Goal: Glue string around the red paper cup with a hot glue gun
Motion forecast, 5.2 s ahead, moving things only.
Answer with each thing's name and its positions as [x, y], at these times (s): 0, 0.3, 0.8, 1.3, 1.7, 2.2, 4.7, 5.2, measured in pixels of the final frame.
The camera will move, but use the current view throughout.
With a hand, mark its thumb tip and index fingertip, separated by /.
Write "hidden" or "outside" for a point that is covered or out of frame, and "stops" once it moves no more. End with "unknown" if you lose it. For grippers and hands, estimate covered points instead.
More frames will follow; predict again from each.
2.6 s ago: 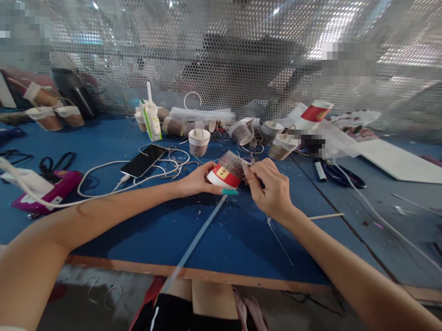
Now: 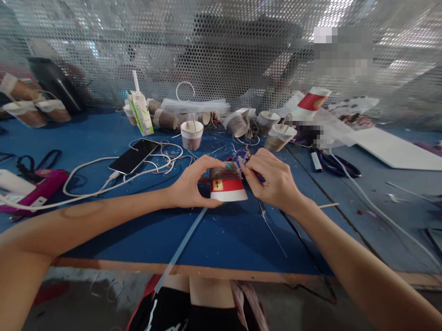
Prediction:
red paper cup wrapped in twine: [227, 183] [226, 181] [222, 168] [221, 169] [221, 169] [213, 156] [203, 152] [205, 159]
scissors with yellow and red handles: hidden hidden [250, 163] [250, 163] [250, 163] [250, 163] [276, 143] [280, 130]
left hand: [222, 203]/[225, 169] [222, 201]/[222, 166] [222, 192]/[212, 156] [223, 190]/[213, 161] [224, 191]/[212, 161] [217, 177]/[200, 142] [209, 169]/[201, 133] [200, 154]/[204, 144]
right hand: [243, 165]/[253, 181] [243, 164]/[254, 182] [254, 164]/[259, 181] [230, 175]/[231, 186] [233, 177]/[237, 195] [220, 194]/[237, 202] [271, 147]/[272, 152] [273, 142]/[274, 138]

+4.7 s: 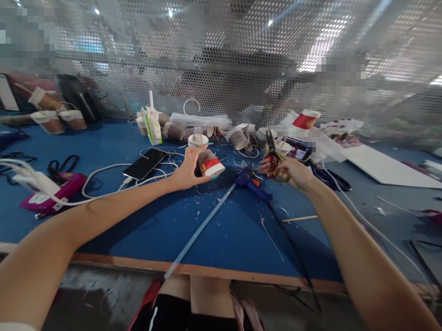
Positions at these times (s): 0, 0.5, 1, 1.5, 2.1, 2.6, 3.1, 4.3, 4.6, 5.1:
red paper cup wrapped in twine: [210, 164] [211, 170] [212, 172] [210, 173] [207, 178] [208, 183] [208, 183] [208, 183] [208, 183] [206, 175]
scissors with yellow and red handles: [274, 158] [276, 148] [258, 162] [240, 176] [235, 169] [234, 170] [227, 173] [221, 177] [220, 178] [218, 176]
left hand: [213, 179]/[207, 147] [205, 164]/[209, 156] [206, 162]/[208, 162] [205, 159]/[207, 159] [205, 160]/[209, 160] [208, 164]/[215, 165] [215, 169]/[218, 169] [209, 164]/[214, 166] [207, 164]/[212, 167] [203, 158]/[207, 159]
right hand: [269, 161]/[270, 165] [271, 158]/[272, 154] unknown

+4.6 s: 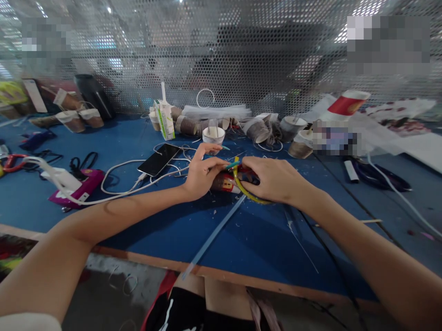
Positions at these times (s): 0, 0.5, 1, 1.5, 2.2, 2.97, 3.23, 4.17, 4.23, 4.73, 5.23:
red paper cup wrapped in twine: [225, 182] [224, 173] [221, 161] [220, 161] [223, 174] [219, 161] [216, 167] [226, 163] [227, 164] [217, 163] [222, 166]
scissors with yellow and red handles: [240, 176] [237, 174] [239, 171] [240, 173] [237, 175] [235, 175] [234, 171] [262, 161] [265, 160] [244, 162] [252, 184]
left hand: [224, 161]/[229, 163] [219, 153]/[224, 155] [227, 166]/[221, 142] [226, 173]/[222, 145] [228, 160]/[231, 159] [230, 166]/[232, 165] [207, 128]/[210, 131] [211, 173]/[228, 153] [211, 171]/[229, 152] [208, 162]/[226, 154] [206, 165]/[230, 151]
right hand: [240, 178]/[244, 175] [238, 175]/[242, 173] [237, 172]/[246, 173] [233, 172]/[243, 169] [235, 174]/[239, 169] [233, 174]/[236, 165] [226, 174]/[237, 167] [243, 151]/[255, 163] [246, 147]/[254, 161] [244, 158]/[247, 159] [224, 178]/[223, 162]

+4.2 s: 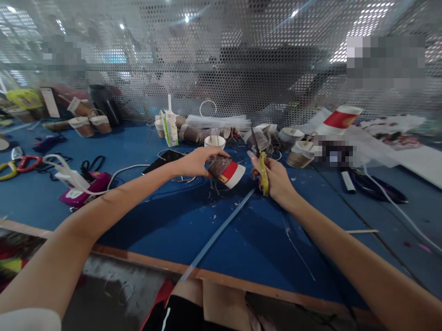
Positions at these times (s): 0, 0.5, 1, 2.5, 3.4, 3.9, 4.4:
red paper cup wrapped in twine: [227, 171] [217, 170] [222, 173] [237, 173] [238, 165] [238, 170] [241, 160]
scissors with yellow and red handles: [262, 168] [242, 170] [248, 189] stops
left hand: [212, 177]/[230, 160] [209, 168]/[226, 161] [207, 172]/[230, 158] [230, 159]/[234, 160] [234, 166]/[234, 142] [214, 142]/[214, 153] [235, 172]/[228, 140]
right hand: [245, 156]/[253, 169] [243, 166]/[246, 167] [223, 184]/[223, 169] [232, 180]/[237, 158] [251, 171]/[257, 156] [253, 173]/[241, 160] [244, 172]/[254, 146]

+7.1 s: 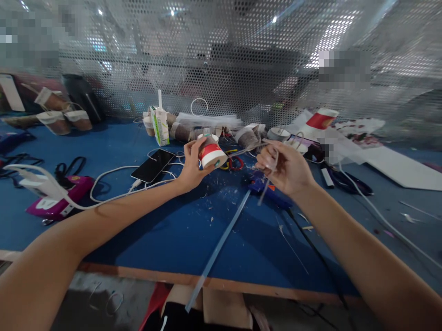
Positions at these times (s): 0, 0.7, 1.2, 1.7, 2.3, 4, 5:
red paper cup wrapped in twine: [211, 153] [223, 173] stops
loose length of brown twine: [243, 152] [255, 172] [251, 177] [258, 179] [262, 181] [188, 142] [202, 184]
left hand: [216, 165]/[205, 138] [221, 182]/[230, 176] [247, 181]/[239, 174] [242, 162]/[239, 165] [254, 190]/[250, 169] [169, 58]/[176, 93] [193, 162]/[184, 168]
right hand: [266, 140]/[275, 156] [268, 147]/[290, 167] [246, 170]/[249, 185] [261, 165]/[253, 175] [256, 155]/[257, 169] [311, 133]/[326, 139] [308, 153]/[315, 126]

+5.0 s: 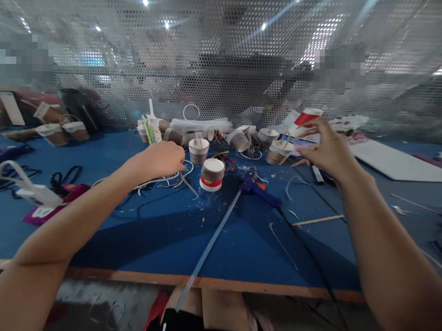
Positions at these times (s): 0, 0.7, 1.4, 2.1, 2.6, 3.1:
left hand: [183, 164]/[175, 171] [175, 131]/[171, 133] [244, 151]/[239, 154] [244, 142]/[247, 146] [205, 128]/[198, 130] [183, 152]/[172, 153]
right hand: [294, 151]/[297, 125] [314, 112]/[287, 133] [311, 116]/[264, 132] [319, 116]/[262, 123] [265, 138]/[271, 151] [244, 147]/[250, 146]

